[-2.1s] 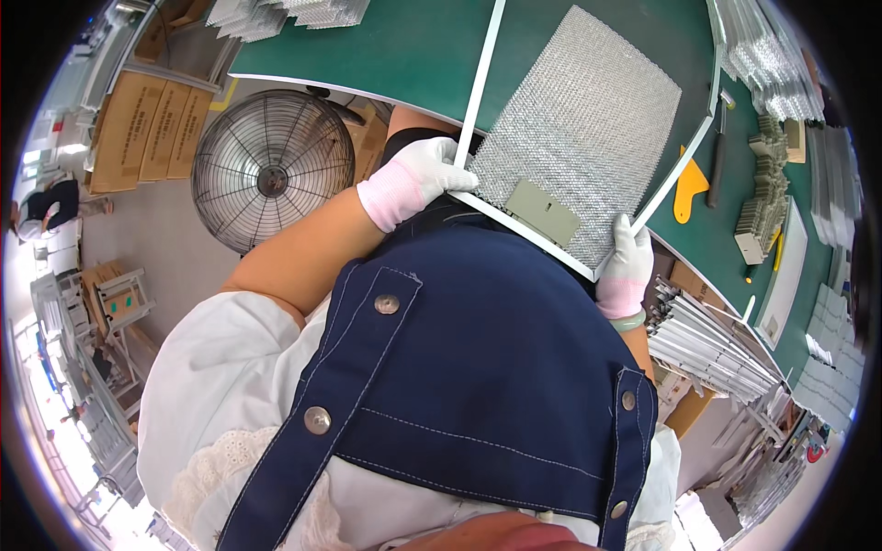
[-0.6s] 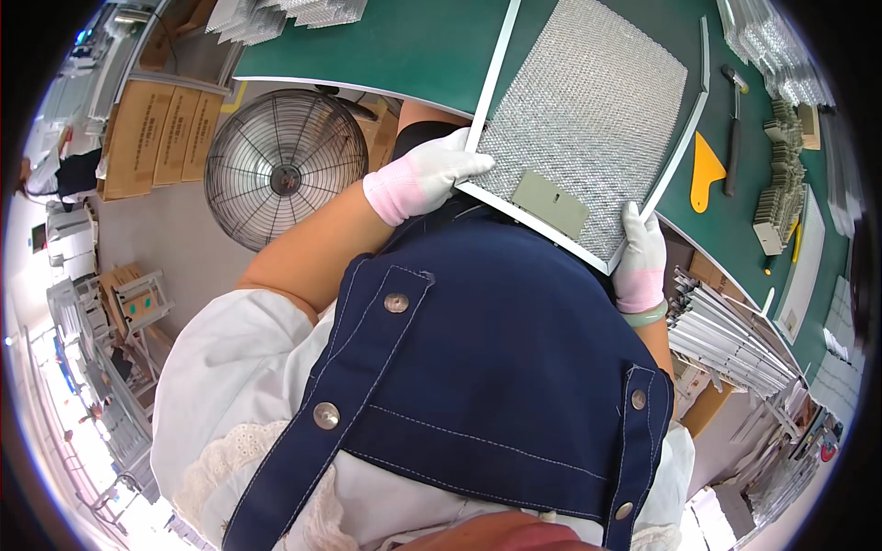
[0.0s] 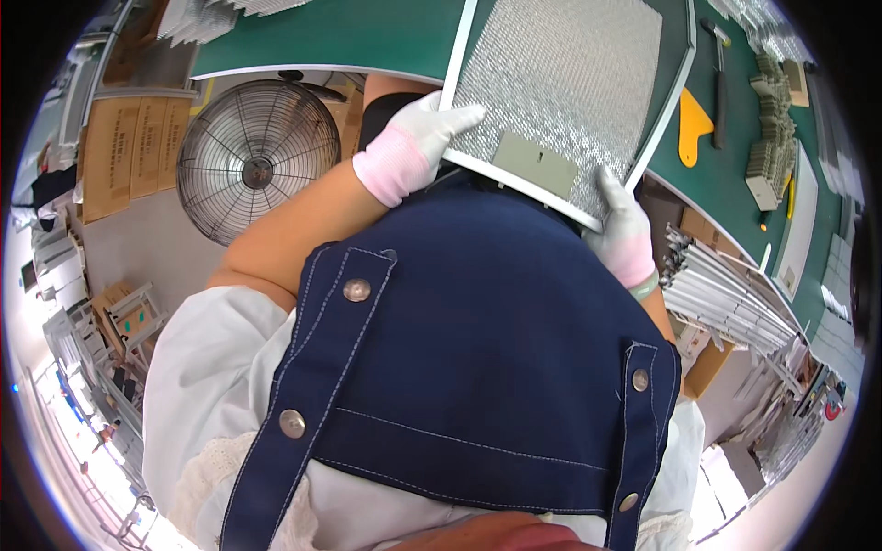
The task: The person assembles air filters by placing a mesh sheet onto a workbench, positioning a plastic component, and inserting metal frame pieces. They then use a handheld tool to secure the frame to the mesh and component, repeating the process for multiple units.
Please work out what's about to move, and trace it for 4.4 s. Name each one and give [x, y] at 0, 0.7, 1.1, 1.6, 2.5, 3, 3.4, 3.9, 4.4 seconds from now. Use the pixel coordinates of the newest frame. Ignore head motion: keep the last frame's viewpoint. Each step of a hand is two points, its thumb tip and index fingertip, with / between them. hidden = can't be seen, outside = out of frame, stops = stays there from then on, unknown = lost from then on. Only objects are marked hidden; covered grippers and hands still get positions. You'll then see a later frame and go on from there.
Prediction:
metal mesh filter with aluminum frame: [558, 94] [562, 86] [561, 88] [572, 68] [633, 34] [636, 41] [650, 33] [659, 50] [600, 169]
left hand: [480, 108]/[488, 100] [484, 96]/[480, 100] [479, 100]/[487, 106] [497, 69]/[496, 78] [508, 25]/[505, 24] [507, 90]/[523, 10] outside [597, 143]/[584, 126] [755, 117]/[781, 78]
right hand: [598, 184]/[586, 171] [623, 177]/[608, 161] [622, 175]/[608, 157] [641, 158]/[622, 143] [712, 151]/[706, 114] [724, 167]/[720, 128] [727, 173]/[722, 133] [784, 128]/[754, 80] [734, 163]/[709, 122]

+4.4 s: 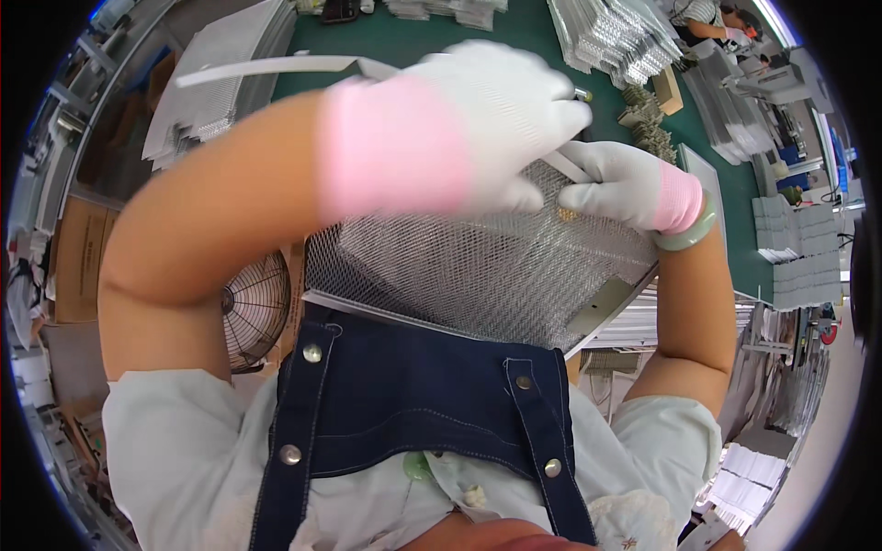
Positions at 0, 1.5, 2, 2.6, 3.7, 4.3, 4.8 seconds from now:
metal mesh filter with aluminum frame: [462, 248] [451, 237] [443, 238] [436, 238] [420, 222] [423, 221] [569, 30]
left hand: [543, 166]/[559, 123] [494, 169]/[465, 150] [478, 157]/[459, 138] [417, 156]/[401, 140] [360, 131]/[363, 144] [366, 141]/[368, 145] [452, 78]/[413, 52]
right hand: [566, 200]/[546, 180] [531, 167]/[542, 161] [511, 164]/[534, 158] [488, 164]/[511, 160] [471, 131]/[485, 141] [484, 150]/[500, 148] [672, 112]/[683, 102]

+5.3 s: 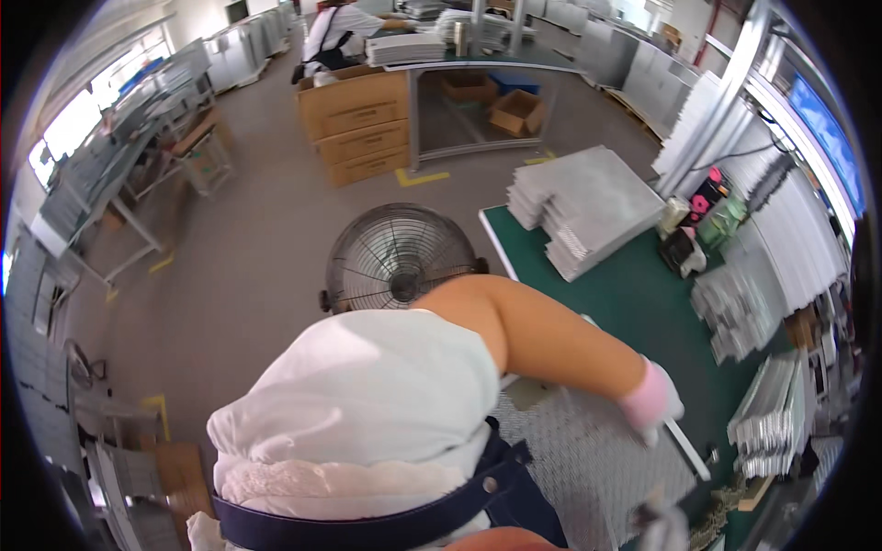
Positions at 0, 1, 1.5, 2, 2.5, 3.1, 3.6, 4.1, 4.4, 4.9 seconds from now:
metal mesh filter with aluminum frame: [599, 461] [596, 453] [593, 448] [586, 452] [591, 455] [593, 452] [593, 455] [596, 456] [594, 456] [716, 421]
left hand: [646, 443]/[655, 417] [646, 413]/[648, 399] [649, 414]/[648, 393] [652, 444]/[649, 423] [651, 441]/[651, 422] [648, 441]/[649, 419] [647, 443]/[646, 422] [648, 436]/[646, 417] [642, 437]/[641, 418] [724, 356]/[716, 343]
right hand: [659, 518]/[658, 499] [671, 442]/[667, 450] [666, 441]/[672, 447] [664, 448]/[664, 436] [662, 460]/[673, 471] [675, 494]/[683, 490] [668, 491]/[678, 500] [675, 485]/[679, 498] [667, 495]/[669, 492] [661, 546]/[685, 520]

